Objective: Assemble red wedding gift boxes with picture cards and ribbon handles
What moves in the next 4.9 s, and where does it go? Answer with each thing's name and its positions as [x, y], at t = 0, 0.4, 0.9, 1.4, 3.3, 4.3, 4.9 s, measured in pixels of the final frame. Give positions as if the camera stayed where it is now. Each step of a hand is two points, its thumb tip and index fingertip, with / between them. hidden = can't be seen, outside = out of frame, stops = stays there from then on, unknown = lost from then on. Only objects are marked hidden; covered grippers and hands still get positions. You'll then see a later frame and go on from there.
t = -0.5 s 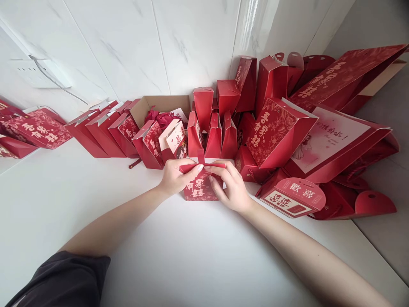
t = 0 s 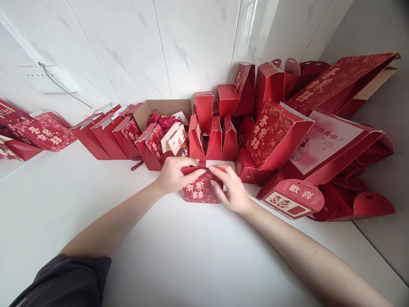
red floral gift box with gold characters: [201, 185] [195, 187] [190, 179] [188, 180] outside stops
left hand: [202, 170]/[201, 171] [200, 166]/[198, 152] [187, 179]/[185, 173] [184, 187]/[194, 177] [114, 162]/[106, 158] [99, 145]/[80, 145] [104, 150]/[85, 151]
right hand: [214, 183]/[210, 167] [218, 185]/[215, 176] [205, 196]/[201, 194] [210, 175]/[206, 171] [206, 184]/[204, 188] stops

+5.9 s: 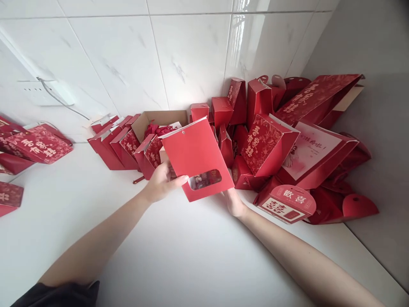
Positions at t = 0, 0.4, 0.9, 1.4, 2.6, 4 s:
plain red gift box with window: [197, 159] [199, 176] [212, 185] [210, 182] [207, 176] [207, 183]
left hand: [188, 177]/[187, 163] [188, 182]/[189, 168] [197, 199]/[195, 169] unknown
right hand: [224, 180]/[210, 170] [220, 177]/[221, 175] [222, 181]/[226, 173] [223, 173]/[224, 175] [225, 171]/[228, 161] [246, 216]/[237, 226]

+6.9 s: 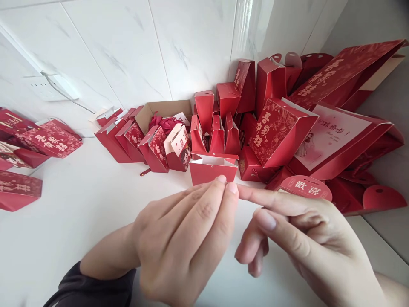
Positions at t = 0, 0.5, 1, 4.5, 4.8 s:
right hand: [257, 215]/[231, 185] [254, 218]/[243, 207] [247, 212]/[232, 204] [246, 229]/[260, 223] [254, 199]/[252, 210]

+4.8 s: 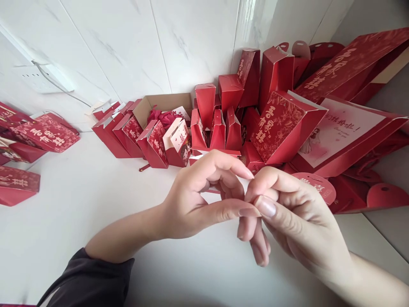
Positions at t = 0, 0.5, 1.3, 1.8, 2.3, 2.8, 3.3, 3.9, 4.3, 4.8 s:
plain red gift box with window: [215, 156] [215, 156] [215, 156] [215, 156] [215, 156] [217, 170] stops
left hand: [262, 217]/[254, 188] [242, 241]/[250, 178] [235, 261]/[245, 194] [227, 250]/[243, 185] [223, 194]/[232, 164] [216, 149]/[219, 153] [217, 149]/[216, 157] [216, 149]/[214, 158] [216, 149]/[213, 159] [215, 148]/[211, 159]
right hand: [258, 199]/[256, 210] [245, 223]/[244, 220] [239, 245]/[232, 241] [239, 233]/[232, 228] [257, 225]/[255, 236] [292, 218]/[290, 230] [276, 240]/[268, 231] [286, 213]/[281, 211] [286, 209]/[279, 211] [283, 200]/[293, 222]

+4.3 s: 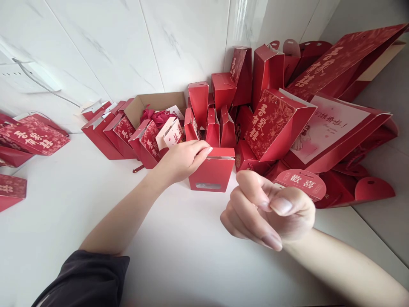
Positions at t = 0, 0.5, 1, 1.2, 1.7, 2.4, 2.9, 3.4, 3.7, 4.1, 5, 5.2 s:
plain red gift box with window: [212, 171] [212, 171] [208, 169] [208, 169] [209, 172] [206, 171] [205, 170] [205, 171] [203, 172] [206, 188] [205, 179] [207, 180]
white wedding picture card: [175, 111] [175, 111] [175, 111] [175, 111] [175, 111] [175, 111] [173, 108] [169, 89] [165, 54] [234, 143] [231, 202] [234, 207]
left hand: [209, 148]/[207, 159] [208, 147]/[205, 159] [207, 162]/[206, 147] [198, 155]/[196, 158] [201, 179]/[199, 171] [165, 112]/[171, 110] [175, 110]/[175, 111] [165, 80]/[168, 84] [149, 58]/[154, 49] [202, 162]/[216, 133] [192, 164]/[204, 163] [192, 160]/[202, 145]
right hand: [276, 208]/[271, 209] [272, 199]/[283, 220] [227, 160]/[232, 155] [218, 162]/[224, 146] [216, 168]/[215, 160] [211, 170]/[209, 159] [210, 171]/[209, 159] [209, 171]/[208, 159] [211, 179]/[208, 155] [250, 158]/[268, 108] [233, 192]/[207, 165] [238, 199]/[212, 182]

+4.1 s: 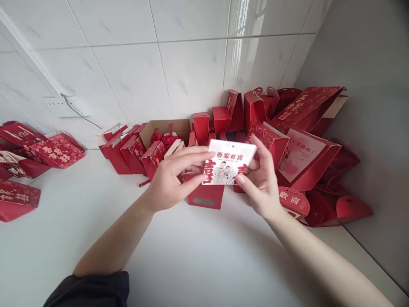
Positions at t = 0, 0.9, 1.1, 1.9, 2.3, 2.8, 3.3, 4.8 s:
plain red gift box with window: [206, 195] [206, 192] [208, 193] [210, 192] [209, 195] [207, 187] stops
white wedding picture card: [228, 163] [228, 214] [231, 218] [233, 232] [234, 238] [239, 204] [235, 169] [224, 173]
left hand: [204, 176]/[214, 156] [196, 179]/[206, 179] [196, 175]/[205, 164] [197, 181]/[208, 177] [200, 184]/[209, 187] [203, 184]/[199, 176] [200, 178]/[200, 175] unknown
right hand: [239, 175]/[251, 139] [230, 205]/[208, 180] [234, 211]/[211, 195] [248, 220]/[223, 210] [243, 221]/[220, 212] [245, 193]/[237, 181] [236, 173]/[234, 166] [222, 180]/[219, 184]

